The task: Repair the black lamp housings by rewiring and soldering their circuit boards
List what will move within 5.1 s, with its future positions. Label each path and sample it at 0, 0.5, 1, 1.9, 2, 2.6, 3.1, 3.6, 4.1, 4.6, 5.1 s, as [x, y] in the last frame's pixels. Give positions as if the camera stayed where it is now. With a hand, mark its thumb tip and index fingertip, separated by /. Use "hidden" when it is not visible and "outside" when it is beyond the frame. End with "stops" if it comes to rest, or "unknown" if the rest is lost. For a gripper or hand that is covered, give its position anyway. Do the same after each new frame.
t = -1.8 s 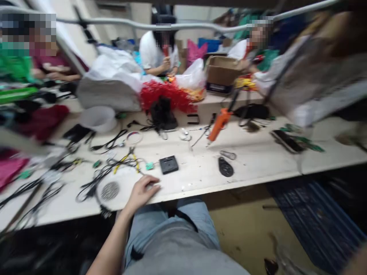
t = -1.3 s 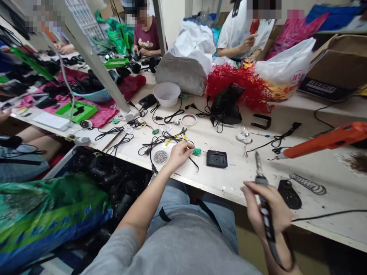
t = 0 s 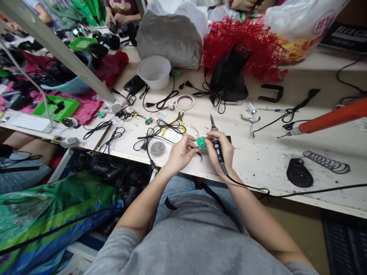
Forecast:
soldering iron: [218, 149] [234, 146] [227, 153] [213, 153] [214, 153] [240, 183] [240, 185] [239, 183] stops
black square base plate: [227, 141] [220, 144] [208, 150] [202, 143] [202, 142] [207, 148] stops
left hand: [198, 149]/[197, 142] [198, 149]/[199, 141] [199, 152]/[201, 147] [199, 154]/[203, 147] [200, 155]/[203, 148] [199, 156]/[203, 148] [199, 156]/[203, 148] [199, 156]/[203, 149] [199, 157]/[203, 148] [196, 156]/[204, 148] [195, 156]/[204, 148]
right hand: [208, 140]/[207, 135] [217, 146]/[223, 134] [213, 147]/[213, 142] [206, 148]/[203, 143] [206, 147]/[204, 143] [224, 169]/[216, 164] [220, 169]/[213, 164] stops

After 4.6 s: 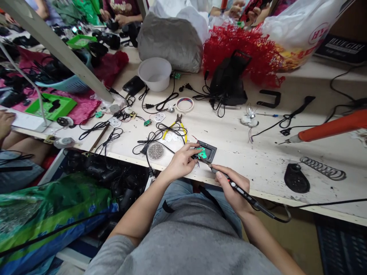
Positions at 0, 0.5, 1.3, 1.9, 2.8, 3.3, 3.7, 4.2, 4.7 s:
soldering iron: [236, 187] [236, 189] outside [351, 195] [356, 198] stops
small green circuit board: [202, 154] [201, 154] [204, 152] [205, 154] [241, 176] hidden hidden hidden hidden
bundled black power cord: [159, 134] [159, 133] [161, 135] [159, 136] [162, 136] [168, 133] [158, 137] [151, 138] [150, 131]
left hand: [195, 159]/[204, 152] [195, 160]/[204, 152] [193, 162]/[205, 150] [193, 161]/[189, 157] [196, 163]/[192, 158] [199, 163]/[194, 157] [185, 160]/[186, 159] [148, 152]/[146, 152] [143, 133]/[148, 119]
right hand: [218, 172]/[211, 168] [218, 173]/[211, 170] outside [314, 182]/[319, 188] [242, 160]/[241, 166] unknown

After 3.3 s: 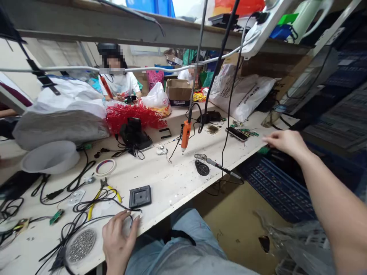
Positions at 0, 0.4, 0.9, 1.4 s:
bundled black power cord: [83, 214] [71, 229] [62, 238] [50, 232]
left hand: [135, 216]/[129, 214] [120, 225]/[121, 224] [55, 264]/[54, 266] [39, 243]/[44, 219]

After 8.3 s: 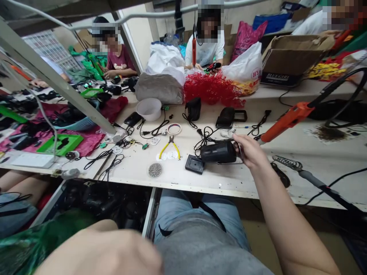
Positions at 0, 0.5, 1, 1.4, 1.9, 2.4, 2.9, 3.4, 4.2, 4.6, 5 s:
black square base plate: [195, 164] [195, 164] [195, 164] [195, 164] [224, 161] [229, 161] [231, 156] stops
black lamp housing with cord: [218, 152] [223, 160] [203, 147] [188, 138] [190, 142] [199, 163] [201, 164] [201, 164] [198, 159] [199, 154] [195, 161]
right hand: [229, 133]/[236, 140] [242, 155]/[246, 160] [214, 138]/[219, 139] [188, 143]/[186, 140] [222, 167]/[223, 153] [234, 164]/[236, 156] [276, 187]/[280, 192] [197, 186]/[196, 161] [192, 156]/[200, 147] [194, 145]/[202, 141] [190, 152]/[197, 150]

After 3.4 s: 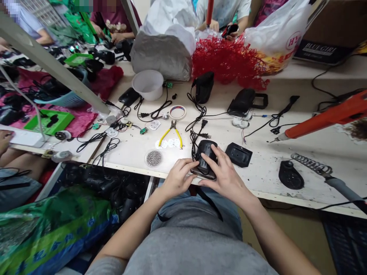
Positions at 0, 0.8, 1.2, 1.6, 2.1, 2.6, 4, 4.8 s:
black lamp housing with cord: [206, 157] [204, 151] [205, 147] [199, 154] [198, 163] [198, 167] [201, 158] [207, 157]
left hand: [195, 174]/[200, 163] [200, 169]/[187, 156] [197, 165]/[189, 145] [187, 153]/[184, 139] [186, 158]/[188, 149] [194, 168]/[186, 150] [190, 153]/[185, 145] [210, 165]/[206, 145]
right hand: [199, 180]/[201, 154] [197, 148]/[206, 137] [201, 136]/[210, 131] [195, 144]/[203, 141] [198, 150]/[208, 150] [215, 147]/[203, 149] [207, 146]/[207, 142] [288, 191]/[283, 196]

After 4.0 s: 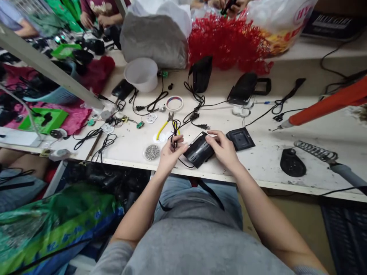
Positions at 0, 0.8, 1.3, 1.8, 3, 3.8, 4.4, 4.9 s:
black lamp housing with cord: [200, 150] [207, 149] stops
orange electric screwdriver: [328, 105] [328, 105] [363, 88] [291, 119] [246, 146] [230, 126] [220, 115] [265, 105]
left hand: [189, 146]/[183, 137] [209, 157]/[205, 136] [213, 158]/[205, 138] [210, 155]/[210, 135] [207, 155]/[202, 139] [213, 159]/[204, 141] stops
right hand: [206, 137]/[206, 133] [290, 180]/[284, 184] [316, 91]/[358, 68] [353, 122]/[262, 110] [228, 148]/[216, 141] unknown

